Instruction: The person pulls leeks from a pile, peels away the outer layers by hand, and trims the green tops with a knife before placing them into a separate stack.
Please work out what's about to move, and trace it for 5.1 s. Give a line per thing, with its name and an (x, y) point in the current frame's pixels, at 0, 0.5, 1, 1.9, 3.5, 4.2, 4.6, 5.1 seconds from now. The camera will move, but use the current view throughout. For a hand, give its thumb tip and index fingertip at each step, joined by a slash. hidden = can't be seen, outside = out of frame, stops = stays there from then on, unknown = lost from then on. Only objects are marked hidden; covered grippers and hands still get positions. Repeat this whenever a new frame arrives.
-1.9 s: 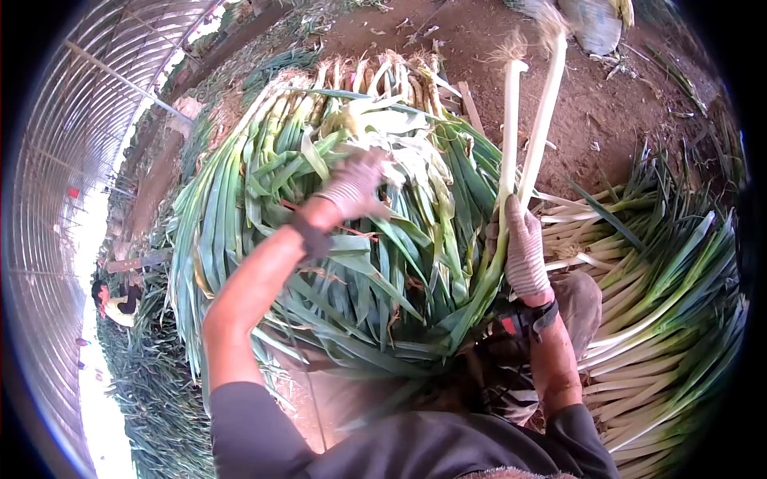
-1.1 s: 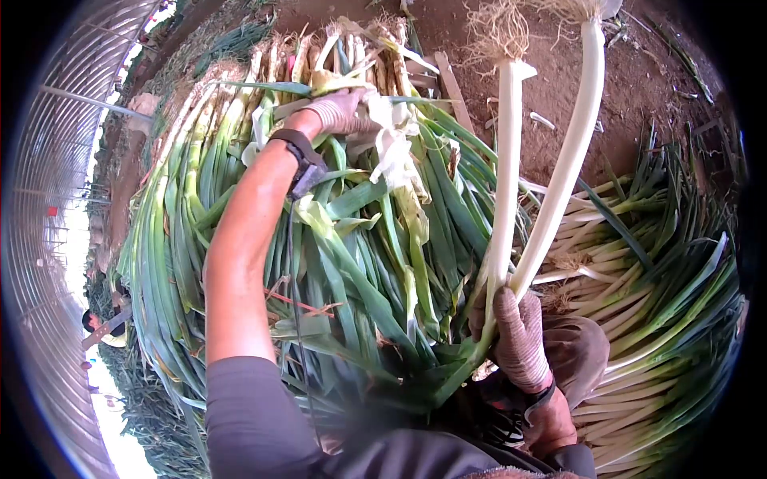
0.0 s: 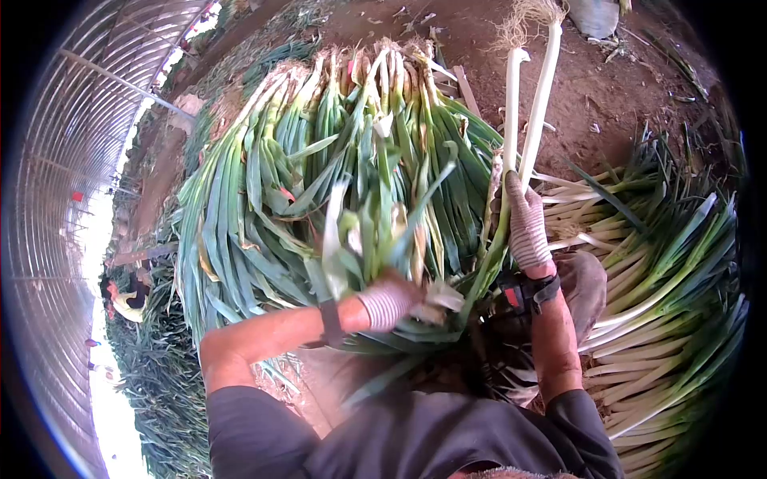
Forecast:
pair of peeled leeks: (515, 177) (521, 170) (501, 178) (477, 188) hidden (653, 417) (639, 419) hidden
bunch of loose leek leaves: (378, 251) (294, 106) hidden hidden hidden hidden hidden hidden
slender leek: hidden hidden hidden hidden hidden (467, 162) (478, 218) (406, 180)
left hand: (418, 311)/(426, 303) (257, 79)/(244, 55) (375, 211)/(369, 182) (378, 260)/(375, 227) (552, 136)/(527, 60) (497, 212)/(497, 208) (457, 185)/(456, 177) (311, 145)/(307, 130)
right hand: (511, 173)/(501, 194) (518, 165)/(505, 187) (493, 176)/(486, 198) (468, 190)/(464, 211) unknown

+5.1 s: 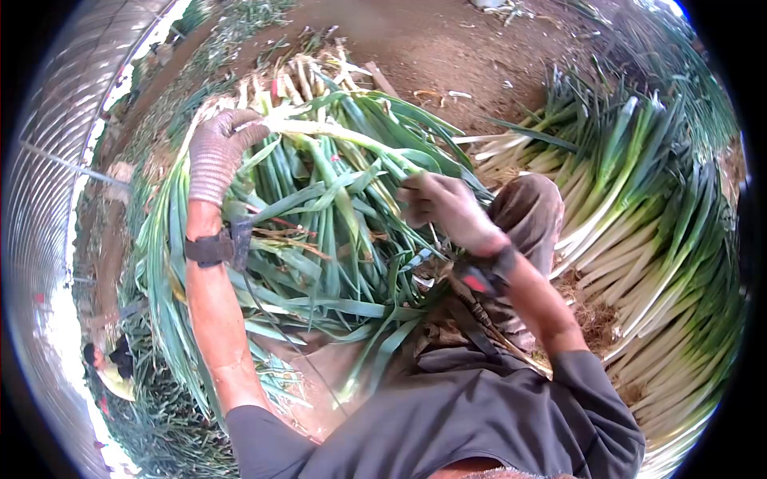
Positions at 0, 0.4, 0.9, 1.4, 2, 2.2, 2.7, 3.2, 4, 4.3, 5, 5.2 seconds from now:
knife-like peeling tool with hose: hidden hidden hidden hidden (411, 281) (410, 273) (345, 170) (359, 184) (412, 208) (389, 237) (372, 238) (362, 235)
slender leek: (354, 138) (309, 104) (275, 197) (338, 225) (313, 187) (314, 188) (332, 185) (312, 172) (340, 202) (327, 178) stops
left hand: (265, 131)/(258, 122) (219, 214)/(211, 205) (309, 258)/(301, 223) (339, 302)/(332, 303) (329, 234)/(323, 239) (332, 236)/(325, 240) (346, 240)/(334, 244) (331, 221)/(322, 221) (344, 216)/(341, 210) (335, 221)/(335, 225) (341, 220)/(330, 219) (341, 220)/(330, 220)
right hand: (426, 172)/(410, 181) (350, 82)/(324, 95) (308, 204)/(303, 192) (367, 221)/(365, 202) (441, 312)/(443, 278) (450, 317)/(441, 268) (348, 200)/(366, 191) (378, 232)/(381, 206) (408, 270)/(401, 241) (400, 282)/(400, 273) (403, 283)/(403, 262) (400, 280)/(403, 261)

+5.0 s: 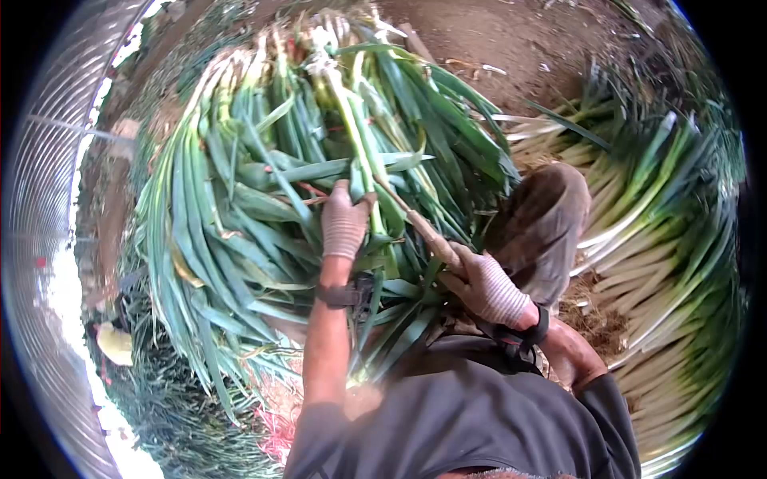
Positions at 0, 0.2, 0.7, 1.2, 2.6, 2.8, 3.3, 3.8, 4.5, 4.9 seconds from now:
knife-like peeling tool with hose: (431, 237) (423, 230) (393, 157) (388, 101) (409, 179) (399, 161) (378, 113) (371, 83) (374, 96) (367, 107)
slender leek: (357, 146) (354, 141) (353, 139) (353, 137) (401, 137) (401, 137) (401, 137) (401, 137) hidden hidden
leek with pale stalk: hidden hidden hidden hidden (352, 117) (351, 118) (348, 118) (345, 110) (377, 132) (411, 101)
left hand: (372, 194)/(358, 190) (371, 194)/(358, 192) (374, 192)/(361, 191) (369, 190)/(357, 188) (356, 147)/(354, 158) (354, 148)/(353, 160) (353, 147)/(351, 163) (353, 146)/(350, 161) (401, 177)/(392, 179) (301, 90)/(277, 88)
right hand: (442, 277)/(443, 252) (438, 273)/(442, 251) (404, 191)/(418, 183) (389, 129)/(403, 127) (421, 217)/(427, 196) (409, 193)/(417, 178) (382, 138)/(396, 129) (371, 101)/(388, 100) (384, 115)/(398, 109) (382, 133)/(395, 124)

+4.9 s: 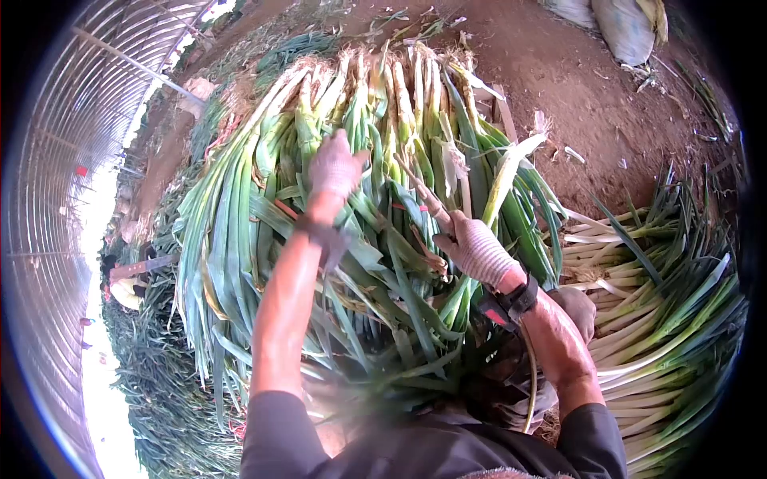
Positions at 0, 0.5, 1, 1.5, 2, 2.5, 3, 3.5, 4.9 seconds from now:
knife-like peeling tool with hose: (431, 204) (446, 193) (443, 321) (428, 290) (432, 287) (424, 255) (414, 202) (405, 182) (418, 333)
leek with yellowish stalk: (357, 132) (384, 162) (399, 241) (399, 246) (399, 250) (398, 247) (396, 244) (397, 244) (416, 253)
thick leek: (307, 150) (307, 150) (307, 150) (307, 150) (307, 150) (307, 150) (307, 150) (307, 150) (366, 262)
left hand: (368, 157)/(344, 143) (388, 210)/(370, 196) (423, 298)/(395, 276) (416, 297)/(395, 278) (414, 299)/(399, 282) (414, 299)/(400, 282) (413, 301)/(399, 279) (415, 301)/(400, 281) (395, 308)/(388, 294)
right hand: (438, 240)/(455, 231) (446, 232)/(465, 223) (446, 368)/(468, 326) (430, 332)/(452, 291) (433, 333)/(456, 296) (424, 288)/(445, 270) (410, 226)/(434, 219) (402, 208)/(424, 204) (423, 378)/(440, 342)

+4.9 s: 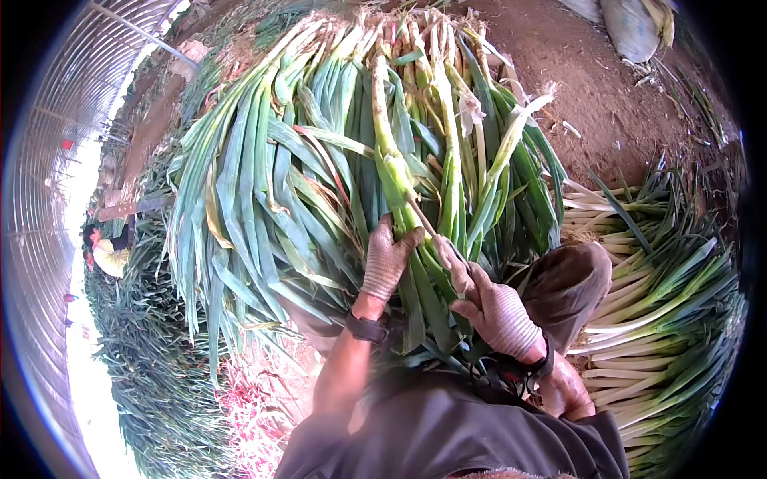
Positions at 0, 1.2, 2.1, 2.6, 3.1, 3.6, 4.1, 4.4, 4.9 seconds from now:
knife-like peeling tool with hose: (447, 254) (417, 197) (395, 100) (455, 236) (472, 176) (457, 161) (469, 157) (467, 168) (459, 224)
thick leek: (395, 180) (386, 173) (386, 161) (395, 176) (439, 180) (460, 139) stops
leek with pale stalk: hidden hidden hidden hidden hidden (336, 66) (343, 66) (365, 83) (401, 176)
left hand: (421, 230)/(410, 220) (418, 226)/(411, 218) (420, 229)/(415, 218) (421, 224)/(418, 219) (469, 249)/(455, 232) (342, 94)/(329, 85) (342, 79)/(328, 70) (365, 116)/(349, 109) (413, 240)/(396, 221)
right hand: (454, 301)/(468, 265) (416, 232)/(440, 207) (390, 121)/(402, 116) (469, 282)/(479, 249) (469, 214)/(477, 190) (462, 192)/(469, 179) (472, 189)/(479, 168) (467, 204)/(473, 181) (462, 272)/(472, 238)

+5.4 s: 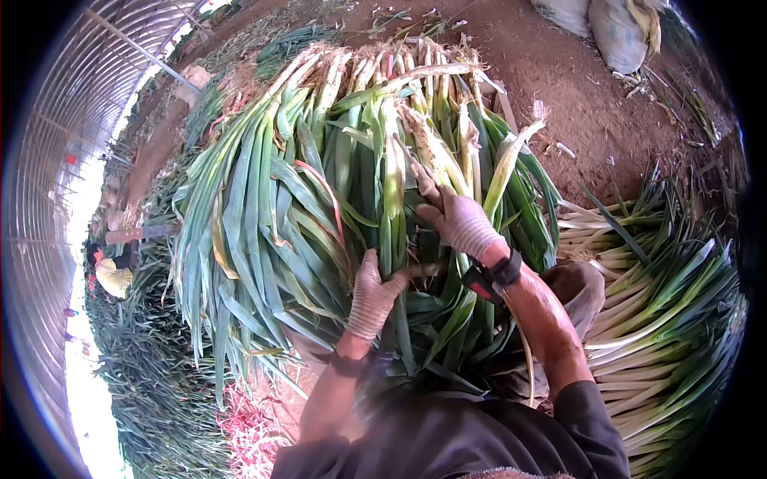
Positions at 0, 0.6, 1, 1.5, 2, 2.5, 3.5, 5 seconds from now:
knife-like peeling tool with hose: (423, 182) (426, 171) (455, 194) (469, 180) (482, 184) (494, 200) (425, 247) (472, 265)
leek with pale stalk: (393, 210) (404, 202) (415, 190) (415, 190) (415, 190) (415, 190) hidden hidden
long-leaved leek: (372, 93) (372, 93) (372, 93) (373, 73) outside (364, 157) (376, 189) (400, 194)
left hand: (408, 269)/(398, 257) (416, 279)/(403, 259) (367, 181)/(362, 174) (360, 90)/(350, 85) outside/(266, 4) (370, 172)/(363, 164) (392, 261)/(387, 256) (415, 260)/(404, 246)
right hand: (422, 209)/(441, 198) (424, 190)/(437, 183) (457, 219)/(464, 203) (471, 208)/(480, 187) (479, 208)/(486, 187) (487, 234)/(489, 201) (428, 283)/(445, 258) (466, 299)/(475, 268)

